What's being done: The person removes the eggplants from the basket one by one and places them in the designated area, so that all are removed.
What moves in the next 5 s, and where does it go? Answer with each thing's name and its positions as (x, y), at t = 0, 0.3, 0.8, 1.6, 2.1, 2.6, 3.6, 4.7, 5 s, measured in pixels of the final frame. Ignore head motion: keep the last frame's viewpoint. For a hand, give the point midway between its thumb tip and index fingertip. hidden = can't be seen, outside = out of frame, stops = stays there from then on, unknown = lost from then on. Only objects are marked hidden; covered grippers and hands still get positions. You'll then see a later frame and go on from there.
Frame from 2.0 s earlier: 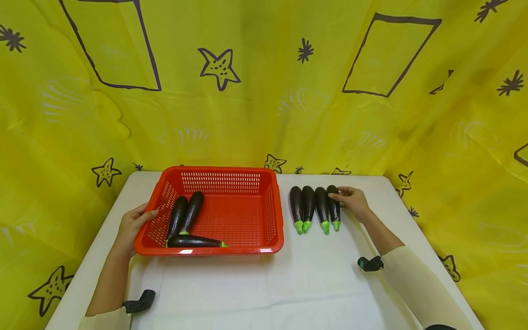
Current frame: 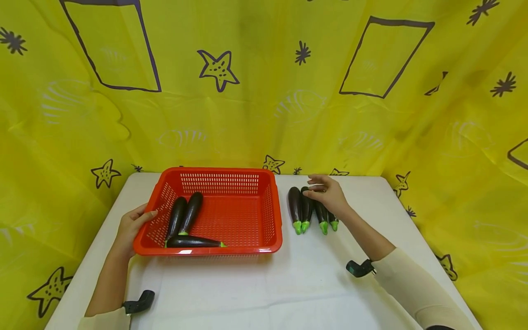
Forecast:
right hand: (311, 184) (302, 183) (279, 181) (248, 179) (230, 179) (220, 183) (206, 210) (201, 232) (200, 235)

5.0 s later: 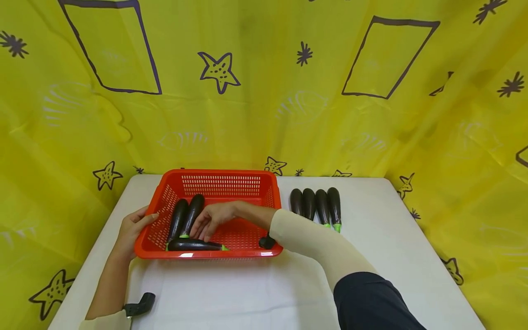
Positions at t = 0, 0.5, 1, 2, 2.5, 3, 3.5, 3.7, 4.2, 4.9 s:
dark purple eggplant: (195, 245) (195, 245) (196, 240) (194, 207) (202, 196) (219, 189) (238, 185) (249, 183) (273, 181) (297, 190)
right hand: (201, 238) (200, 241) (198, 236) (198, 204) (206, 190) (223, 180) (242, 172) (253, 170) (278, 166) (304, 174)

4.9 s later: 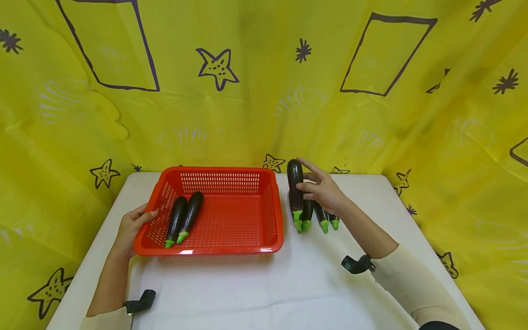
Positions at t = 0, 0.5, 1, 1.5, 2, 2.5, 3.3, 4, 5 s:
dark purple eggplant: (295, 187) (314, 191) (328, 195) (341, 198) (346, 201) stops
right hand: (303, 171) (322, 176) (337, 180) (350, 184) (354, 189) (354, 193) (354, 194) (355, 198) (357, 189)

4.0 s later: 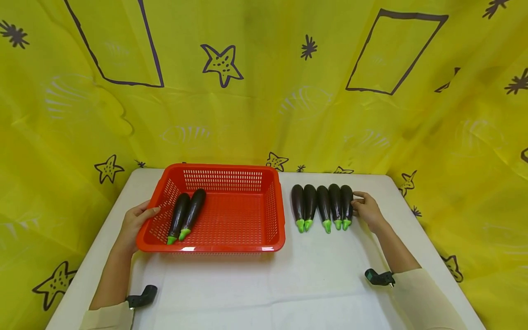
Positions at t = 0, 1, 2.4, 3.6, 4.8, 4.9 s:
right hand: (359, 198) (362, 189) (304, 186) (259, 178) (232, 173) (232, 173)

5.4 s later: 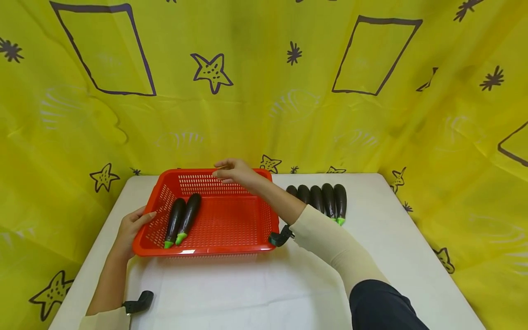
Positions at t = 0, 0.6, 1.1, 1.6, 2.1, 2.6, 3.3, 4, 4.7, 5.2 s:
dark purple eggplant: (190, 217) (190, 217) (190, 217) (190, 217) (190, 217) (190, 217) (190, 220) (190, 220) (193, 217) (202, 208)
right hand: (218, 170) (213, 178) (210, 186) (207, 194) (206, 198) (203, 201) (200, 205) (196, 206) (200, 201) (205, 191)

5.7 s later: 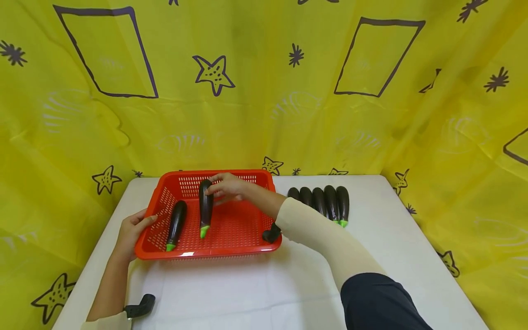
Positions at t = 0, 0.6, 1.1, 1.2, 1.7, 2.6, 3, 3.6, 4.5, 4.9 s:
dark purple eggplant: (205, 206) (209, 200) (217, 195) (219, 195) (229, 190) (253, 181) (266, 180) (285, 182) (316, 186) (333, 188)
right hand: (210, 188) (214, 181) (222, 178) (223, 177) (234, 172) (258, 162) (271, 159) (291, 162) (323, 167) (340, 169)

